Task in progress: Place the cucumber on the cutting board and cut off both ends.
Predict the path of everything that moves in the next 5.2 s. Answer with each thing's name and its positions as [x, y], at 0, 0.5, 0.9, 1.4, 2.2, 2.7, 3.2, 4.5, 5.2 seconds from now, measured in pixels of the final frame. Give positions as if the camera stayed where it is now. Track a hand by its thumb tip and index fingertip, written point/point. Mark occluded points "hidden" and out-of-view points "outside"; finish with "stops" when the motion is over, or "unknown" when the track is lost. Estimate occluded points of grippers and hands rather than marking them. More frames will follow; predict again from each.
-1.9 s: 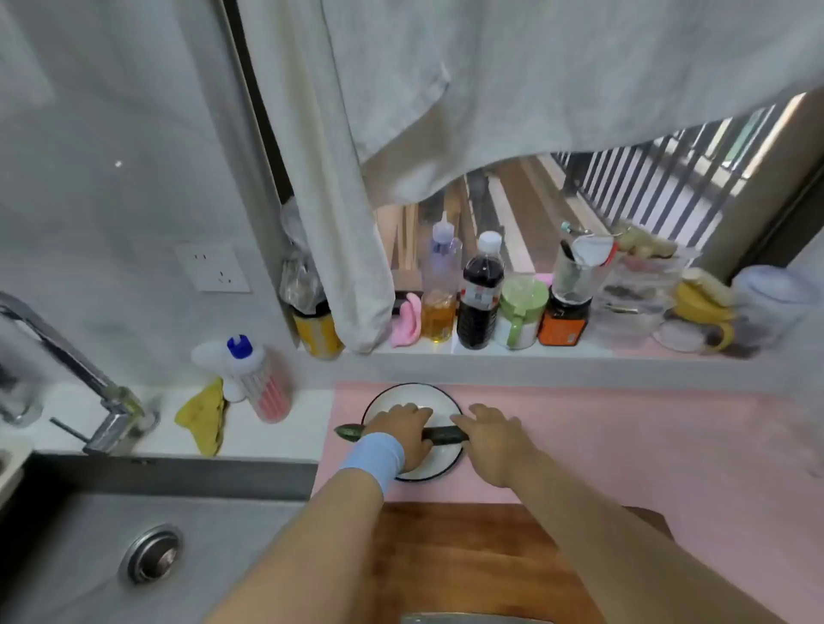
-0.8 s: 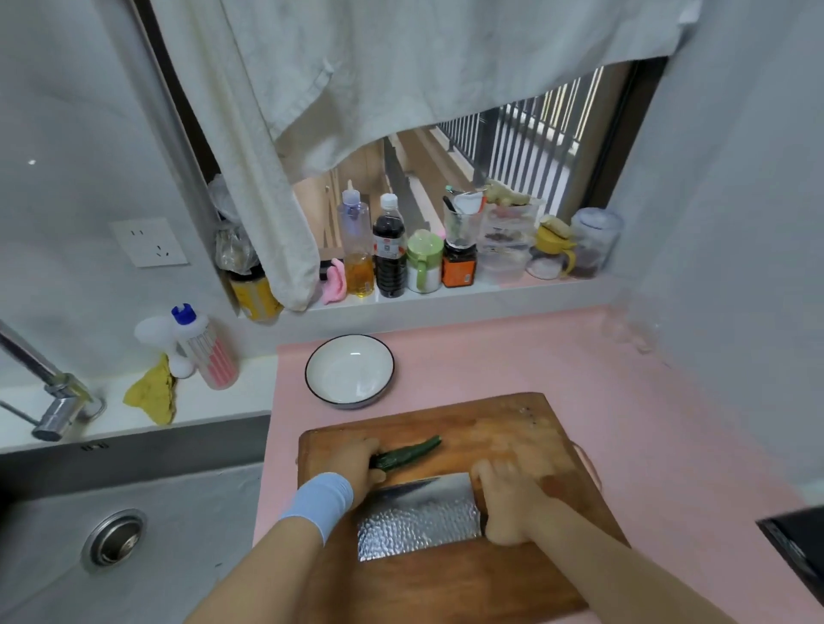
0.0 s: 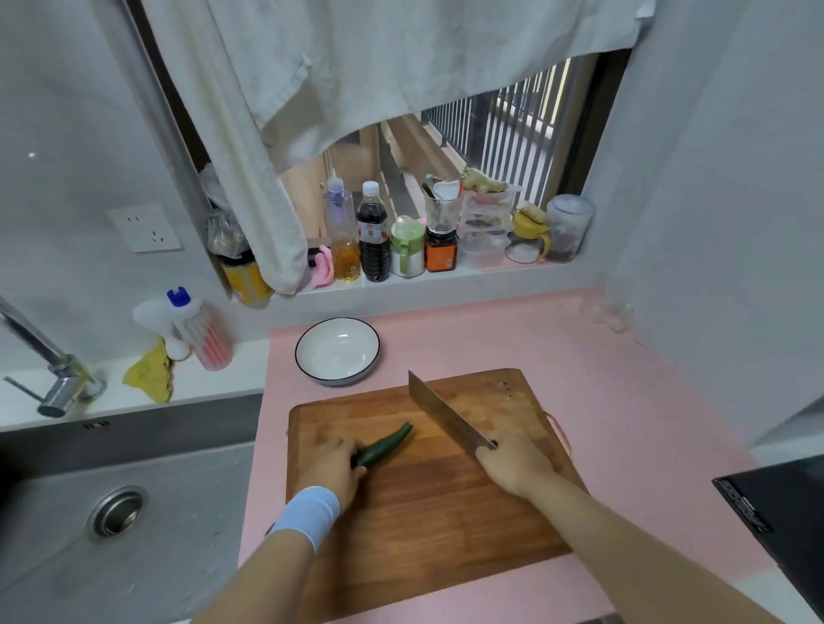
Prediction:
green cucumber: [353, 461] [389, 473] [395, 478] [398, 474] [398, 475] [397, 475] hidden [362, 501] [419, 465]
steel cleaver: [447, 416] [435, 412] [421, 410] [421, 426] [419, 421] [415, 422] [455, 383] [396, 385] [444, 394]
left hand: [361, 464]/[365, 448] [408, 464]/[408, 443] [417, 465]/[416, 459] [415, 458]/[418, 452] [416, 459]/[419, 453] [416, 460]/[418, 454] [440, 427]/[431, 417] [392, 455]/[379, 445] [405, 438]/[384, 440]
right hand: [481, 447]/[475, 458] [471, 440]/[462, 455] [461, 435]/[449, 440] [461, 454]/[450, 448] [457, 450]/[455, 467] [451, 454]/[448, 469] [484, 408]/[484, 433] [432, 411]/[441, 434] [483, 419]/[493, 440]

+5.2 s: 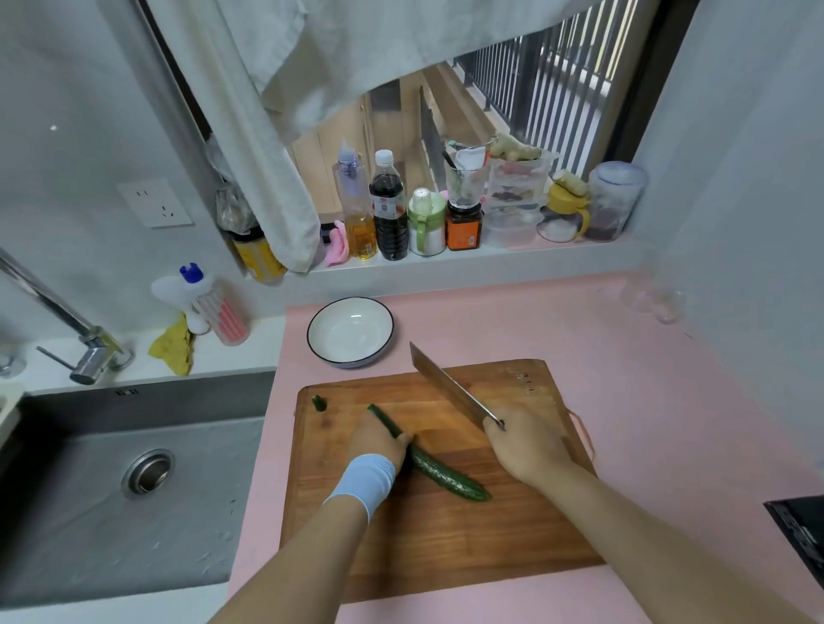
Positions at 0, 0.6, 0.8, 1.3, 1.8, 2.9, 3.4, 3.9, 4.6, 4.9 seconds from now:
green cucumber: [422, 459] [390, 479] [385, 482] [377, 489] [379, 485] [378, 489] [378, 489] [378, 489] [383, 481] [412, 462]
steel cleaver: [452, 387] [456, 398] [448, 401] [433, 408] [429, 411] [477, 385] [410, 374] [380, 361] [424, 386] [450, 393]
tiny cucumber tip: hidden hidden hidden hidden hidden hidden [358, 407] [348, 400] [337, 393] [337, 393]
left hand: [409, 430]/[387, 430] [429, 470]/[418, 444] [430, 454]/[422, 438] [434, 450]/[436, 443] [433, 450]/[437, 443] [460, 434]/[457, 433] [361, 414]/[362, 418] [322, 387]/[328, 391] [415, 474]/[403, 457] [435, 455]/[430, 439]
right hand: [492, 417]/[501, 442] [496, 429]/[497, 454] [486, 432]/[485, 456] [473, 441]/[473, 467] [470, 442]/[469, 465] [515, 417]/[524, 440] [447, 400]/[455, 425] [414, 392]/[418, 411] [461, 417]/[470, 443] [489, 426]/[493, 453]

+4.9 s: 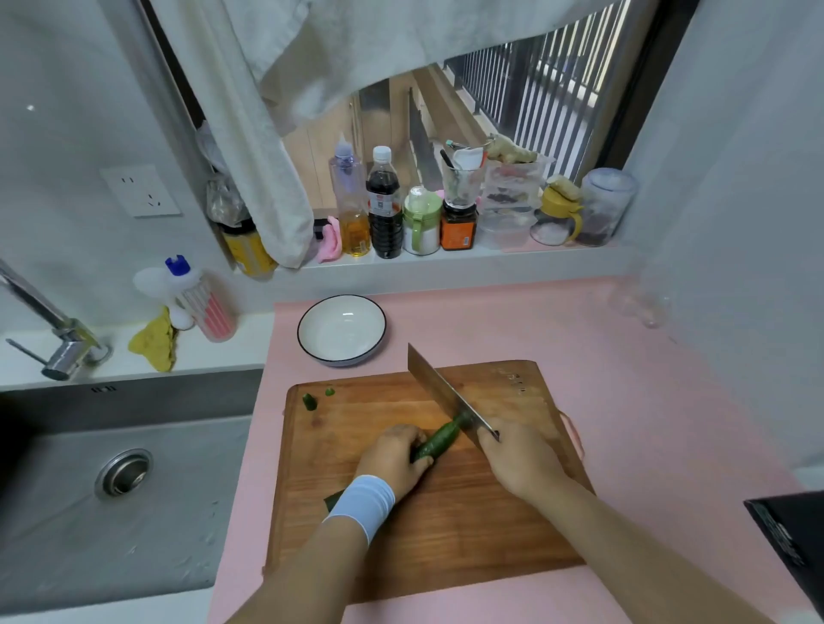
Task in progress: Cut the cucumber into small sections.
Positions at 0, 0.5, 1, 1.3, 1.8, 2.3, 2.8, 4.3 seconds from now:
green cucumber: [406, 462] [405, 462] [405, 463] [404, 462] [398, 466] [396, 453] [394, 453] [377, 460]
steel cleaver: [447, 392] [426, 403] [423, 416] [427, 421] [429, 423] [411, 415] [413, 419] [387, 437]
left hand: [429, 455]/[424, 439] [417, 466]/[419, 453] [417, 466]/[418, 456] [418, 466]/[418, 454] [385, 485]/[383, 470] [402, 462]/[398, 450] [401, 462]/[394, 452] [373, 469]/[371, 462]
right hand: [485, 426]/[489, 453] [468, 437]/[469, 464] [464, 453]/[463, 477] [462, 461]/[459, 484] [464, 458]/[460, 485] [452, 452]/[446, 473] [451, 458]/[450, 485] [428, 474]/[426, 495]

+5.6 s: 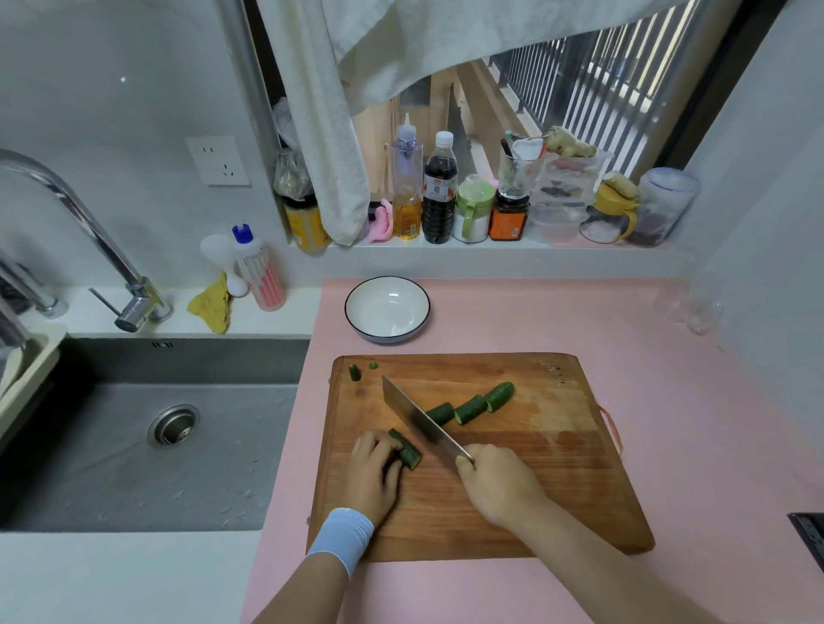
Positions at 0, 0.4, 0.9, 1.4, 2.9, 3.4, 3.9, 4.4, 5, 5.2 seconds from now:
green cucumber: [403, 448] [409, 442] [409, 443] [408, 444] [409, 445] [407, 445] [405, 445] [410, 446] [381, 392] [400, 368]
steel cleaver: [422, 419] [420, 423] [410, 405] [409, 416] [403, 416] [403, 419] [388, 405] [404, 402] [414, 357] [427, 341]
left hand: [393, 465]/[400, 449] [406, 458]/[413, 452] [408, 453]/[417, 448] [409, 455]/[416, 451] [409, 454]/[413, 449] [407, 455]/[413, 448] [405, 457]/[411, 449] [411, 453]/[414, 446] [380, 394]/[384, 381] [396, 369]/[402, 361]
right hand: [462, 453]/[465, 477] [460, 460]/[466, 485] [451, 445]/[450, 468] [450, 449]/[452, 473] [449, 451]/[453, 465] [443, 449]/[449, 468] [424, 441]/[425, 461] [438, 432]/[446, 457] [445, 387]/[449, 414] [456, 375]/[457, 403]

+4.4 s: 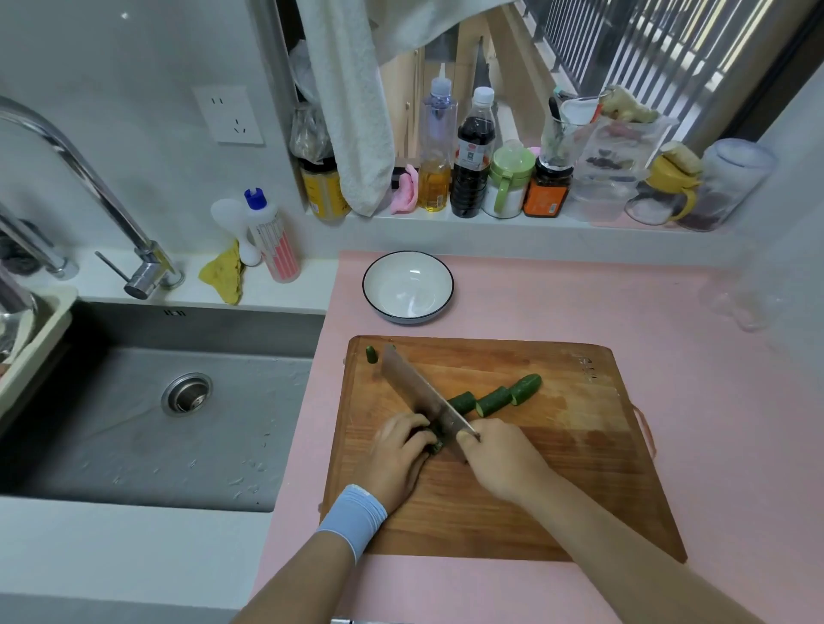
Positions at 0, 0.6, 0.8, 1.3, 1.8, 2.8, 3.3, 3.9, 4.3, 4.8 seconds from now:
green cucumber: [427, 437] [399, 377] [420, 353] [463, 359] stops
steel cleaver: [425, 394] [439, 346] [453, 328] [471, 323] [480, 312] [498, 320] [460, 386] [448, 410] [439, 402] [439, 404]
cucumber half piece: hidden [429, 419] [429, 419] [434, 418] [430, 402] [422, 356] stops
cucumber section: [460, 404] [460, 404] [460, 404] [460, 404] [460, 404] [465, 401] [440, 432] stops
left hand: [429, 445]/[432, 438] [398, 381]/[403, 367] [416, 354]/[422, 345] [443, 386]/[437, 371] [428, 406]/[414, 404] [467, 412]/[473, 386] [437, 441]/[447, 424] [435, 444]/[444, 433] stops
right hand: [461, 428]/[469, 457] [471, 381]/[475, 411] [484, 369]/[483, 399] [500, 359]/[498, 385] [510, 351]/[505, 377] [527, 357]/[520, 381] [500, 422]/[513, 452] [493, 447]/[503, 476] [483, 437]/[486, 465] [486, 441]/[488, 466]

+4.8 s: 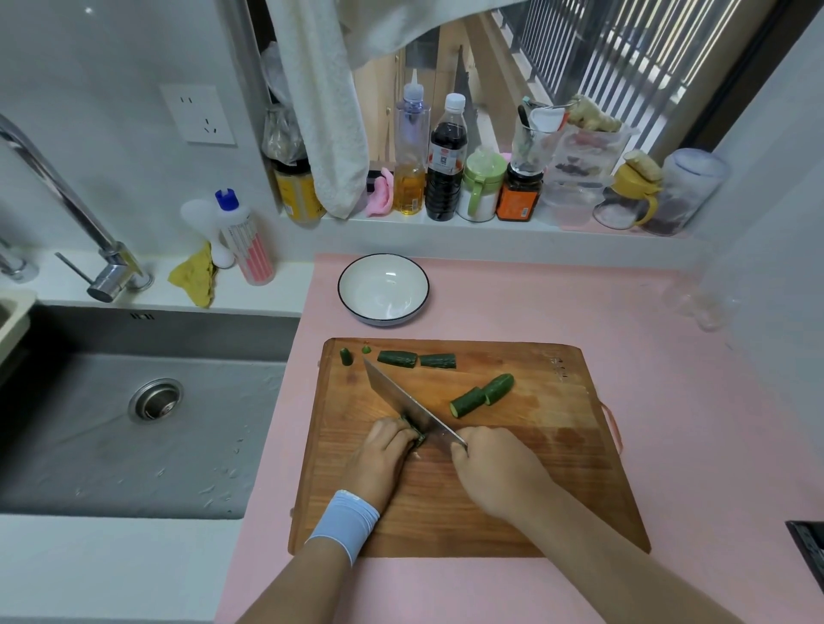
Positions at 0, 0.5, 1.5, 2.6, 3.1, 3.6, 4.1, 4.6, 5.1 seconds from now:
steel cleaver: [411, 404] [413, 408] [400, 403] [461, 325] [501, 294] [473, 312] [453, 314] [459, 314] [491, 353]
cucumber section: [412, 432] [413, 431] [411, 434] [426, 392] [477, 356] [471, 359] stops
cucumber half piece: hidden hidden hidden [422, 425] [422, 425] [423, 417] [399, 379] [403, 370] [401, 371]
left hand: [409, 444]/[417, 435] [409, 441]/[416, 434] [406, 442]/[412, 436] [428, 398]/[431, 383] [480, 359]/[479, 346] [430, 419]/[428, 398] [401, 371]/[400, 360] [411, 377]/[413, 360] [453, 415]/[465, 401]
right hand: [457, 439]/[459, 464] [462, 438]/[465, 461] [441, 441]/[440, 463] [494, 359]/[492, 385] [529, 331]/[522, 351] [502, 346]/[504, 372] [484, 350]/[482, 375] [487, 350]/[484, 374] [525, 390]/[527, 420]

